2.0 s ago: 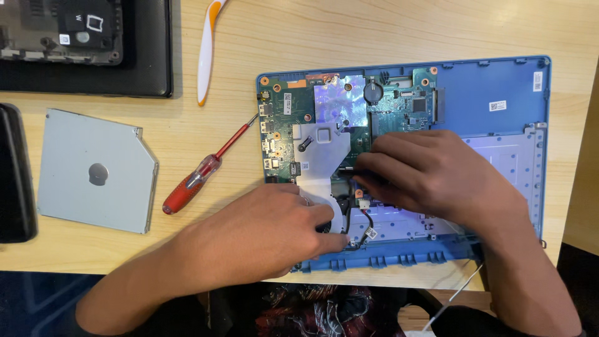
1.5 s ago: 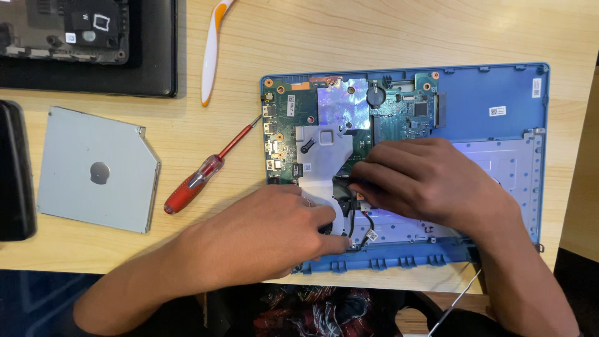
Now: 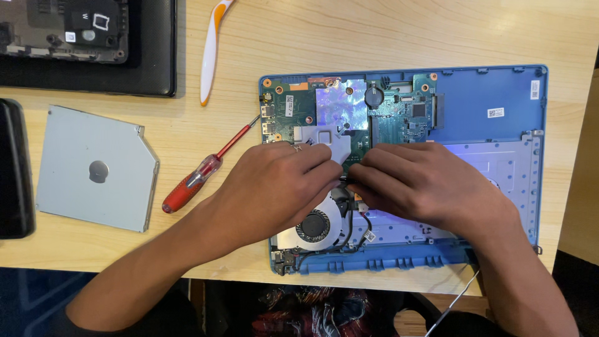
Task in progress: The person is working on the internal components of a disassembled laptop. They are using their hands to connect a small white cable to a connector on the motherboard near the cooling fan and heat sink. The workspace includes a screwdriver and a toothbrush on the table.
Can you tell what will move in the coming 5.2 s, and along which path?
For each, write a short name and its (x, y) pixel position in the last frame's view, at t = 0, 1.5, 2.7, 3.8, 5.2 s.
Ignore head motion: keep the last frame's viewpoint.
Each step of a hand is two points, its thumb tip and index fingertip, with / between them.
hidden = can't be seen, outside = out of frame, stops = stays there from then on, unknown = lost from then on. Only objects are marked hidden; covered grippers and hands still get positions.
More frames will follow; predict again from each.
left hand: (334, 178)/(321, 180) (323, 196)/(314, 196) (329, 205)/(323, 193) (332, 198)/(329, 186) (327, 202)/(326, 189)
right hand: (349, 189)/(354, 171) (352, 190)/(353, 175) (358, 186)/(372, 192) (361, 188)/(359, 182) (368, 196)/(356, 179)

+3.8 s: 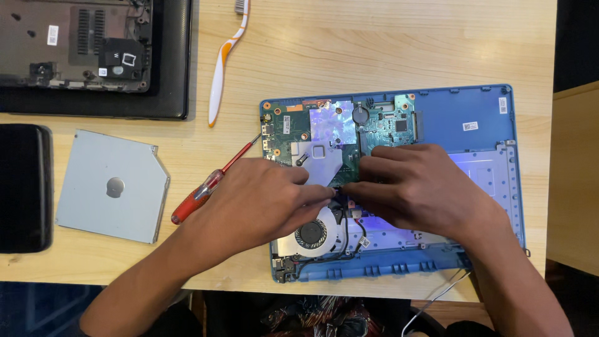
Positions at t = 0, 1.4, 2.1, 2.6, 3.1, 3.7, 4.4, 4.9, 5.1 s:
black cable with small connector: (344, 215) (346, 218) (346, 217) (346, 220) (345, 218) (346, 228) stops
left hand: (326, 204)/(323, 195) (322, 208)/(321, 198) (314, 202)/(326, 191) (321, 204)/(334, 191) (325, 206)/(333, 193) (329, 198)/(339, 194) (324, 203)/(338, 198) stops
right hand: (351, 194)/(349, 188) (359, 202)/(347, 188) (354, 197)/(344, 185) (354, 198)/(346, 191) (347, 201)/(344, 188) (384, 177)/(382, 168) (361, 269)/(338, 258) (347, 270)/(337, 258) (342, 272)/(336, 257)

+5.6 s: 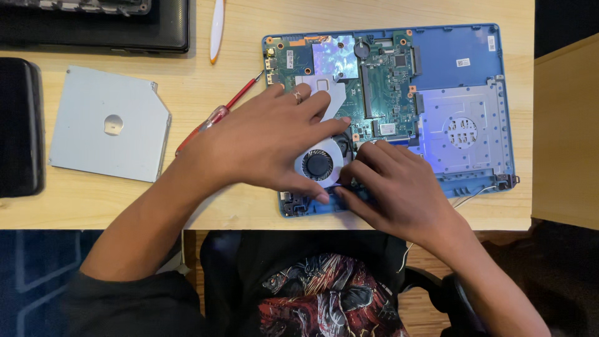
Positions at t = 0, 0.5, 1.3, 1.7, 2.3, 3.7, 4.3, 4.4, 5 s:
left hand: (325, 207)/(344, 127) (318, 204)/(343, 121) (322, 198)/(343, 123) (322, 199)/(343, 123) (319, 209)/(343, 119) (324, 158)/(336, 119) (330, 150)/(335, 126) (336, 143)/(328, 128) (342, 129)/(323, 131)
right hand: (337, 188)/(349, 179) (344, 189)/(347, 184) (355, 205)/(345, 187) (361, 202)/(350, 178) (347, 210)/(330, 194) (371, 124)/(356, 105) (360, 129)/(351, 112) (361, 128)/(350, 114) (362, 123)/(357, 113)

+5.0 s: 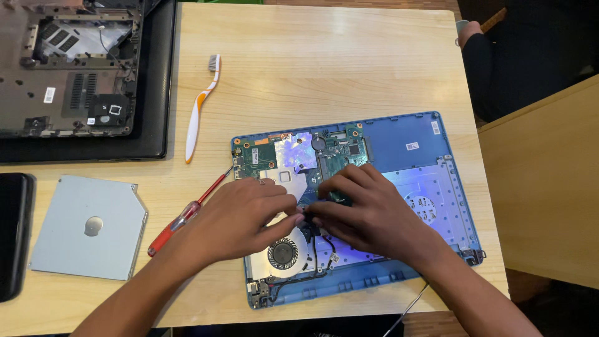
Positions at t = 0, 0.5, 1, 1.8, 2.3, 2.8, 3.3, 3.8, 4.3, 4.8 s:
black cable with small connector: (314, 242) (310, 241) (313, 244) (314, 245) (316, 238) (315, 239) (312, 244) (310, 246) (303, 251) (305, 250)
left hand: (300, 219)/(285, 219) (299, 223)/(283, 225) (302, 214)/(285, 218) (306, 211)/(282, 219) (308, 219)/(290, 220) (309, 215)/(288, 220) (295, 223)/(300, 218) (298, 221)/(300, 218) (297, 224)/(290, 227) (293, 222)/(299, 223)
right hand: (314, 217)/(309, 208) (308, 225)/(307, 213) (310, 224)/(311, 212) (305, 229)/(317, 217) (311, 221)/(316, 213) (315, 222)/(321, 217) (424, 198)/(412, 174) (465, 210)/(461, 172) (457, 220)/(461, 186) (460, 222)/(458, 195)

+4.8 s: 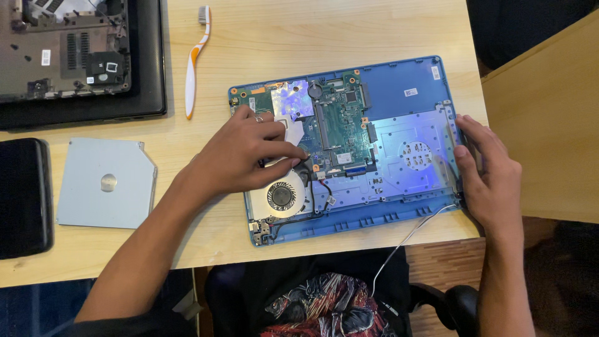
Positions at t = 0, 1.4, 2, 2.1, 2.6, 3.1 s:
left hand: (297, 159)/(303, 160) (297, 156)/(309, 152) (298, 154)/(308, 150) (300, 154)/(308, 149) (304, 149)/(305, 146) (307, 152)/(300, 152)

